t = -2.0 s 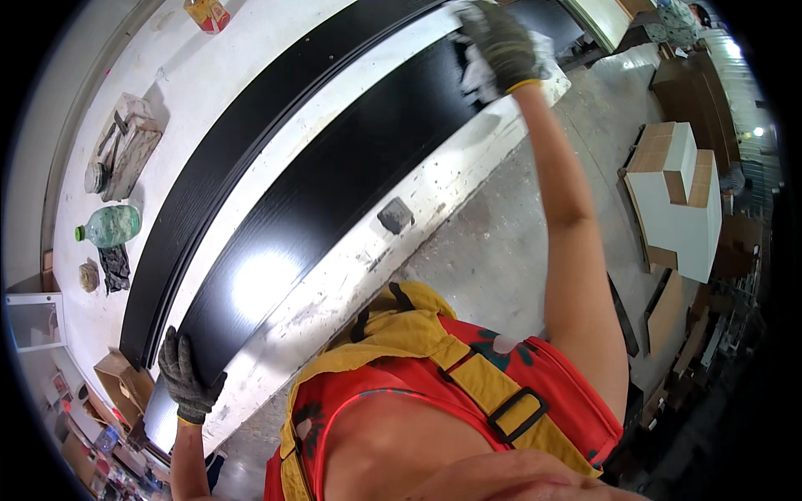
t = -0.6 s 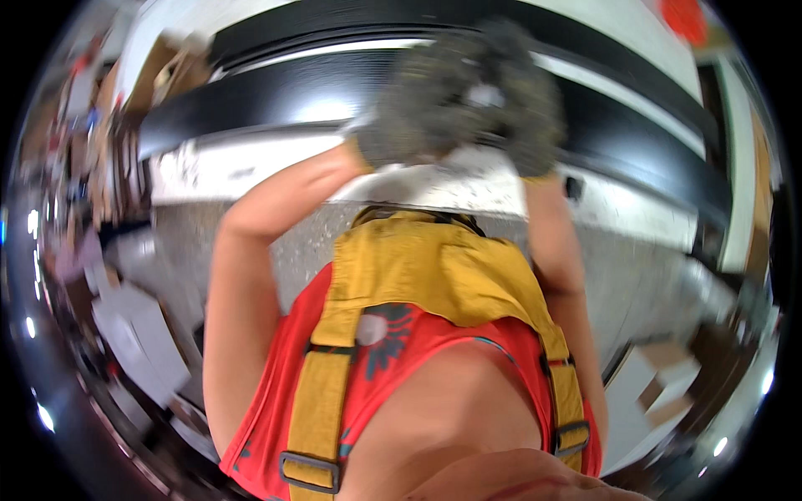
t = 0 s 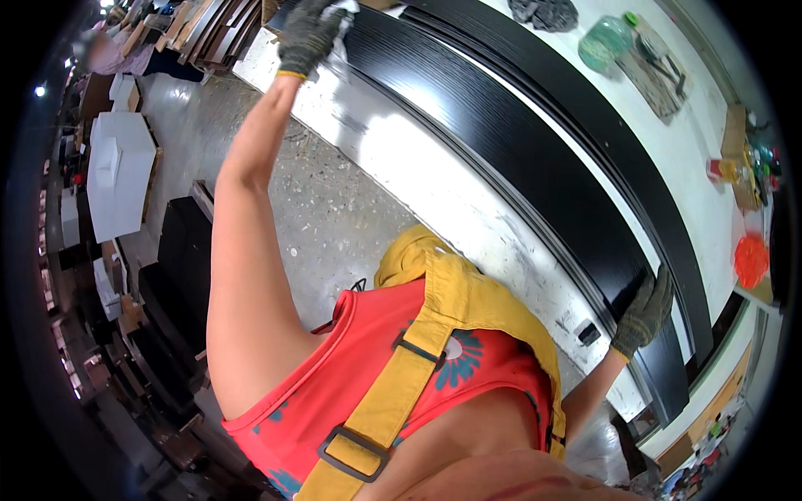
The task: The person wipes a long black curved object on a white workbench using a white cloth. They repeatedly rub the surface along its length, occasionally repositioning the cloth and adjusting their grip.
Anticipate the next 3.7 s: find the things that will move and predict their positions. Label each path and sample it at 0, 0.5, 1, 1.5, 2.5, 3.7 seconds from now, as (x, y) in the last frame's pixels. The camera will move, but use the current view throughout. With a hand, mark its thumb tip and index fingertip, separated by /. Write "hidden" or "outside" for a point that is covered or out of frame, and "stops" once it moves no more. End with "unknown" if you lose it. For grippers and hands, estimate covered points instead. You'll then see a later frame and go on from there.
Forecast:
white cloth rag: (331, 31) (308, 31) (507, 130) (315, 31) (557, 184) (528, 167)
small grey sanding sponge: (588, 334) (588, 334) (588, 334) (588, 334) (588, 334) (656, 341)
left hand: (347, 15)/outside outside (524, 138)/(540, 117) (326, 3)/outside (567, 181)/(591, 161) (566, 186)/(583, 170)
right hand: (648, 279)/(665, 268) (649, 288)/(664, 278) (649, 293)/(666, 284) (646, 293)/(665, 285) (607, 366)/(612, 355) (639, 369)/(671, 327)

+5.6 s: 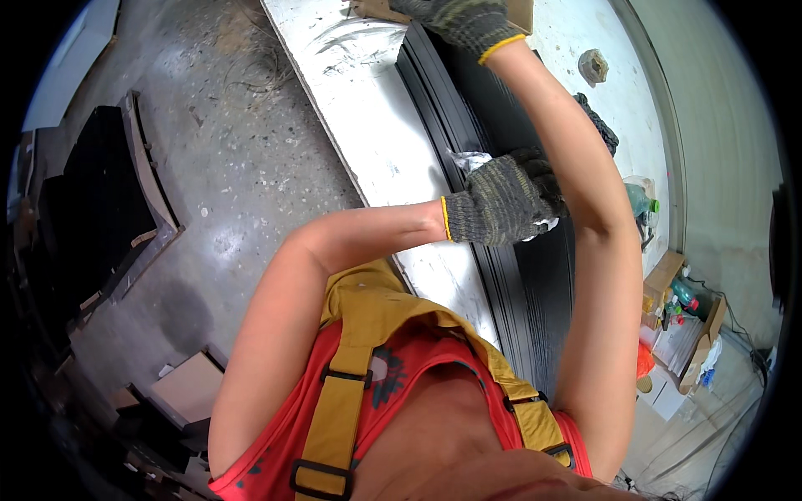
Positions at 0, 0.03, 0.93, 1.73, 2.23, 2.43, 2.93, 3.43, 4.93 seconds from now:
white cloth rag: (501, 190) (502, 191) (499, 198) (504, 212) (507, 219) (500, 218) (506, 231) (494, 222) (543, 398)
small grey sanding sponge: hidden hidden hidden hidden hidden hidden (559, 158) (575, 206) (566, 428)
left hand: (541, 223)/(568, 201) (542, 221)/(567, 201) (524, 243)/(551, 231) (525, 243)/(548, 232) (518, 243)/(543, 237) (508, 246)/(533, 242) (494, 241)/(525, 234) (485, 225)/(514, 216) (537, 397)/(549, 399)
right hand: outside outside (489, 4)/(509, 12) outside outside/(505, 10) (531, 74)/(541, 83) (561, 160)/(564, 164) (565, 213)/(569, 220) (566, 421)/(564, 424)

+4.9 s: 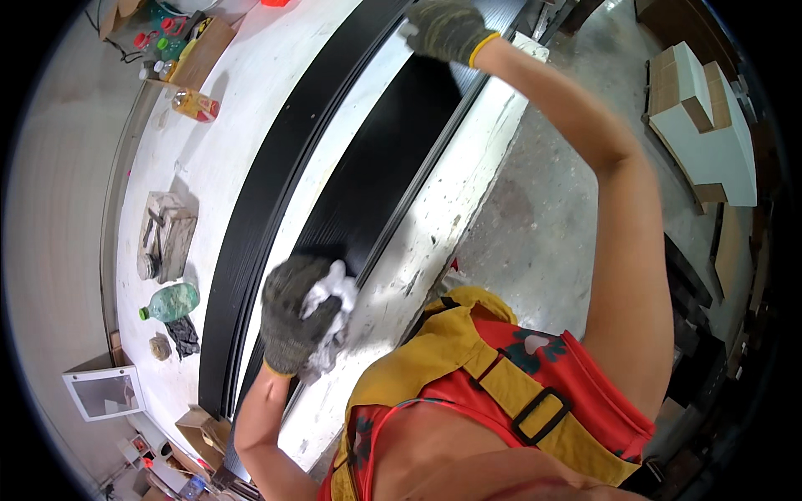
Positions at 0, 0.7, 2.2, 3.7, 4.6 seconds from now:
white cloth rag: (328, 313) (381, 225) (378, 222) (374, 222) (317, 238)
small grey sanding sponge: (409, 29) hidden hidden hidden (445, 121)
left hand: (339, 302)/(332, 267) (388, 216)/(387, 179) (384, 214)/(384, 176) (380, 206)/(375, 169) (255, 221)/(235, 187)
right hand: (402, 33)/(412, 25) outside outside outside (440, 141)/(441, 112)

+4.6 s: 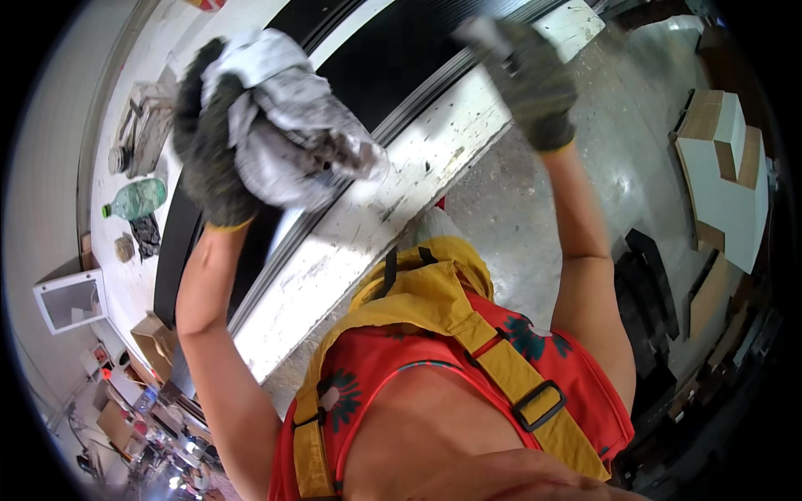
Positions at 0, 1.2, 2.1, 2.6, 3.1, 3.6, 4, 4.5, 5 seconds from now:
white cloth rag: (294, 125) (246, 336) (254, 334) (252, 328) (239, 368) (250, 375) (260, 377) (277, 390) (269, 393)
small grey sanding sponge: (484, 38) (485, 48) (461, 84) (423, 98) (466, 58) (330, 187) (236, 313) (242, 296) (215, 349)
left hand: (224, 92)/(214, 54) (227, 345)/(222, 330) (228, 338)/(223, 324) (232, 343)/(227, 329) (233, 375)/(228, 363) (238, 372)/(234, 358) (245, 375)/(243, 361) (272, 405)/(271, 390) (257, 388)/(256, 371)
right hand: (471, 57)/(482, 27) (470, 53)/(496, 36) (447, 92)/(469, 64) (411, 117)/(423, 91) (442, 65)/(480, 51) (310, 205)/(320, 178) (241, 312)/(230, 305) (242, 297)/(232, 292) (216, 350)/(209, 348)

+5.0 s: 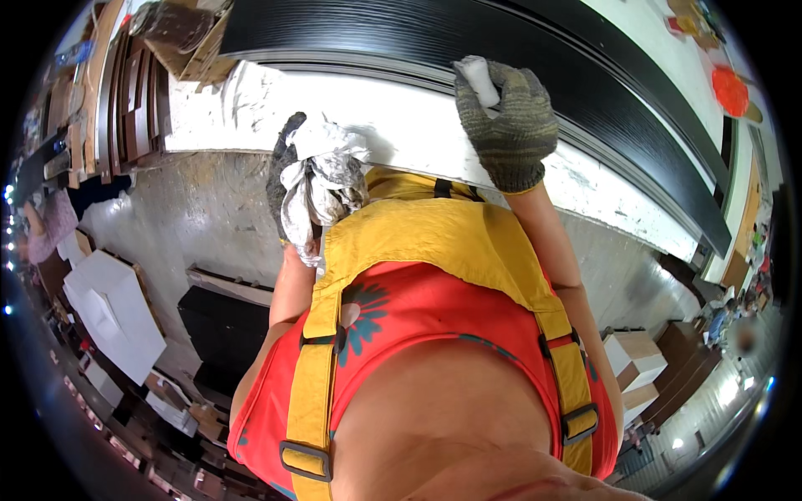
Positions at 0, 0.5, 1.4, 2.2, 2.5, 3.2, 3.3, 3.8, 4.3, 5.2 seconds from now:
white cloth rag: (321, 182) (307, 189) (520, 84) (467, 40) (310, 7) (523, 63) (581, 90) (641, 146) (592, 86) (711, 209)
small grey sanding sponge: (477, 80) (268, 31) (662, 98) (658, 93) (661, 103) (663, 94) (678, 106) (678, 102) outside outside
left hand: (321, 159)/(337, 139) (298, 170)/(313, 150) (554, 105)/(569, 90) (513, 56)/(528, 23) outside (579, 59)/(566, 27) (639, 99)/(625, 75) (659, 127)/(666, 94) outside outside
right hand: (460, 78)/(475, 68) (264, 40)/(272, 32) (664, 99)/(661, 92) (657, 91)/(656, 84) (659, 103)/(660, 95) (663, 94)/(659, 86) (679, 112)/(675, 97) (680, 123)/(693, 106) (605, 81)/(617, 84) (716, 214)/(721, 212)

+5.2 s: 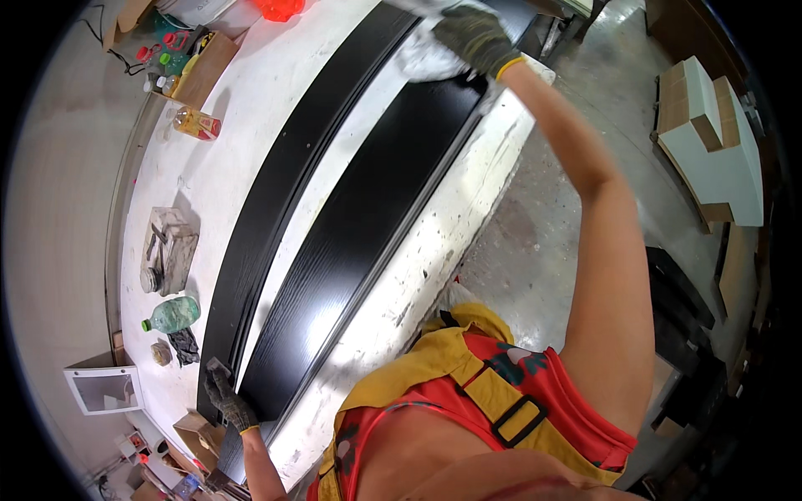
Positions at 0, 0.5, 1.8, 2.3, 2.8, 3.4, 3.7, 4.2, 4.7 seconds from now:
white cloth rag: (439, 53) (498, 48) (538, 41) (403, 137) (409, 150) (322, 347) (392, 178) (338, 306) (424, 339)
small grey sanding sponge: (217, 368) (224, 349) (230, 327) (233, 304) (216, 324) (212, 320) (214, 321) (226, 365) (394, 302)
left hand: (214, 374)/(214, 365) (223, 353)/(221, 345) (230, 331)/(228, 317) (229, 327)/(225, 306) (215, 334)/(222, 318) (211, 328)/(217, 314) (210, 331)/(218, 315) (229, 374)/(228, 338) (393, 320)/(375, 294)
right hand: (445, 40)/(440, 28) (465, 4)/(475, 9) (550, 5)/outside (389, 96)/(397, 71) (402, 126)/(407, 106) (300, 381)/(278, 366) (393, 125)/(402, 108) (314, 390)/(299, 371) (390, 334)/(391, 289)

